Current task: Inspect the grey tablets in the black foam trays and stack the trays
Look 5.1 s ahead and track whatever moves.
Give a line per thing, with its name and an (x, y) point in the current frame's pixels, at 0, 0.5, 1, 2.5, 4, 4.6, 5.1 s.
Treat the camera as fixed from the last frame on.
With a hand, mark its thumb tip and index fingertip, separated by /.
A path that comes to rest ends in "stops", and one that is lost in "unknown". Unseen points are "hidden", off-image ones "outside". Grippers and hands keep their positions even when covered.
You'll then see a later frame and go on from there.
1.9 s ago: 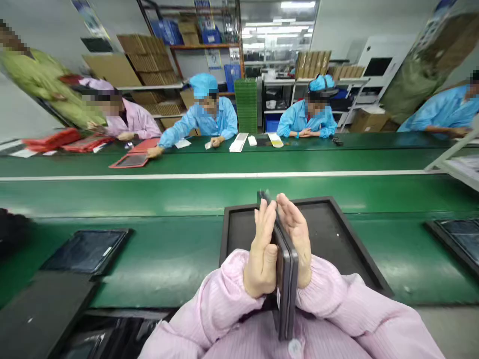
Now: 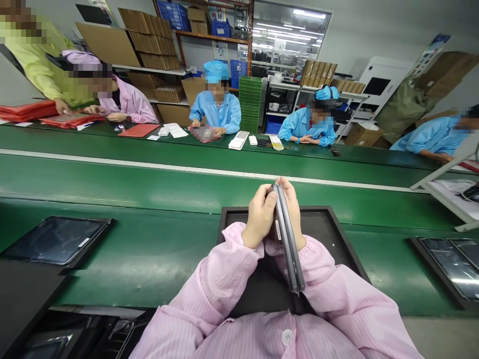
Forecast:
grey tablet in clear film: (283, 237) (287, 230) (291, 234) (267, 231) (269, 266) (270, 257) (280, 298)
grey tablet in clear film: (292, 237) (302, 224) (306, 230) (282, 214) (278, 267) (279, 258) (300, 296)
left hand: (278, 190)/(277, 196) (279, 184)/(270, 197) (285, 190)/(275, 201) (256, 194)/(251, 193) unknown
right hand: (277, 188)/(277, 179) (302, 227)/(290, 214) (295, 238)/(284, 233) (271, 259)/(271, 265) (273, 244)/(268, 250) (272, 232)/(282, 252) (301, 255)/(296, 258)

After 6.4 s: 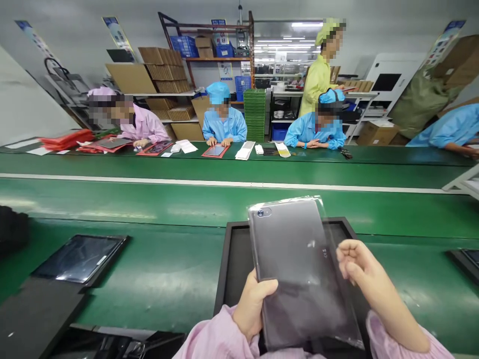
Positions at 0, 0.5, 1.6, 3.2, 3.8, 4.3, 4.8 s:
grey tablet in clear film: hidden (238, 264) (293, 267) (296, 246) (387, 250) stops
grey tablet in clear film: (301, 274) (376, 270) (353, 282) (422, 314) (439, 324) (435, 313) (435, 313)
black foam tray: (299, 281) (299, 281) (299, 281) (344, 279) (410, 282) (409, 276) (409, 276)
black foam tray: hidden hidden hidden (288, 284) (288, 284) (296, 280) (298, 279)
left hand: (282, 284)/(280, 267) (230, 280)/(224, 270) (270, 301)/(272, 283) (277, 241)/(273, 231) (345, 287)/(340, 278) (236, 290)/(219, 264) (235, 288)/(219, 266)
right hand: (330, 259)/(333, 255) (371, 254)/(364, 235) outside (438, 328)/(414, 312) (436, 349)/(429, 338) (282, 234)/(278, 233) (270, 297)/(276, 308)

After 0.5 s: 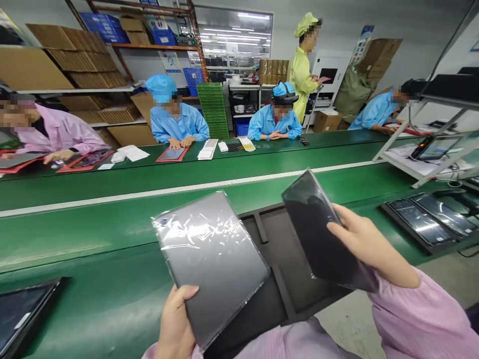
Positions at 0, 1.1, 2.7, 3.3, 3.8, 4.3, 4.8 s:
grey tablet in clear film: (211, 267) (265, 253) (267, 234) (341, 217) stops
grey tablet in clear film: (326, 234) (309, 250) (360, 258) (377, 261) (373, 254) stops
black foam tray: (273, 269) (273, 269) (309, 250) (358, 237) (356, 233) stops
black foam tray: hidden hidden (259, 270) (259, 270) (271, 264) stops
left hand: (199, 286)/(193, 278) (242, 291)/(243, 275) (243, 234)/(241, 225) (306, 256)/(304, 250) (213, 293)/(193, 274) (212, 292)/(193, 276) (212, 274)/(196, 255)
right hand: (321, 223)/(316, 209) outside (373, 264)/(360, 258) (376, 280)/(372, 273) (253, 226)/(250, 226) (247, 288)/(254, 295) (276, 291)/(258, 301)

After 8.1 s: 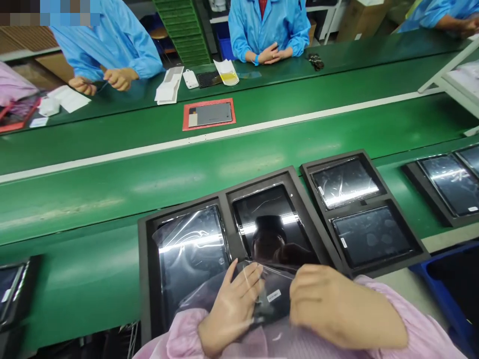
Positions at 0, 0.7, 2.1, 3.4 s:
grey tablet in clear film: (193, 264) (194, 271) (150, 354) (189, 302)
grey tablet in clear film: (275, 234) (281, 254) (134, 353) (191, 307)
left hand: (250, 290)/(267, 284) (218, 291)/(230, 276) outside (138, 233)/(152, 211)
right hand: (292, 309)/(296, 323) (297, 237)/(305, 234) outside/(162, 348) (137, 236)/(154, 213)

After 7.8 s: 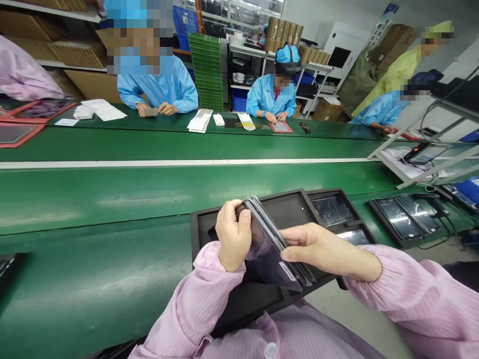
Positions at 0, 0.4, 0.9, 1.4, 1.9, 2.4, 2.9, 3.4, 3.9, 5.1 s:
grey tablet in clear film: (268, 249) (268, 247) (270, 255) (247, 240) (249, 269) (266, 292) (262, 275) hidden hidden (215, 266)
grey tablet in clear film: (281, 241) (294, 242) (294, 249) (264, 230) (274, 278) (304, 325) (280, 284) (295, 261) (273, 262) (302, 238)
left hand: (245, 209)/(242, 206) (239, 206)/(238, 205) (241, 215)/(242, 210) (211, 201)/(218, 203) (234, 233)/(250, 239) unknown
right hand: (275, 258)/(261, 251) (295, 255)/(266, 242) (283, 262)/(262, 256) (247, 282)/(250, 278) (274, 318)/(253, 282) (272, 323)/(259, 273) (285, 238)/(268, 221) (298, 228)/(288, 224) unknown

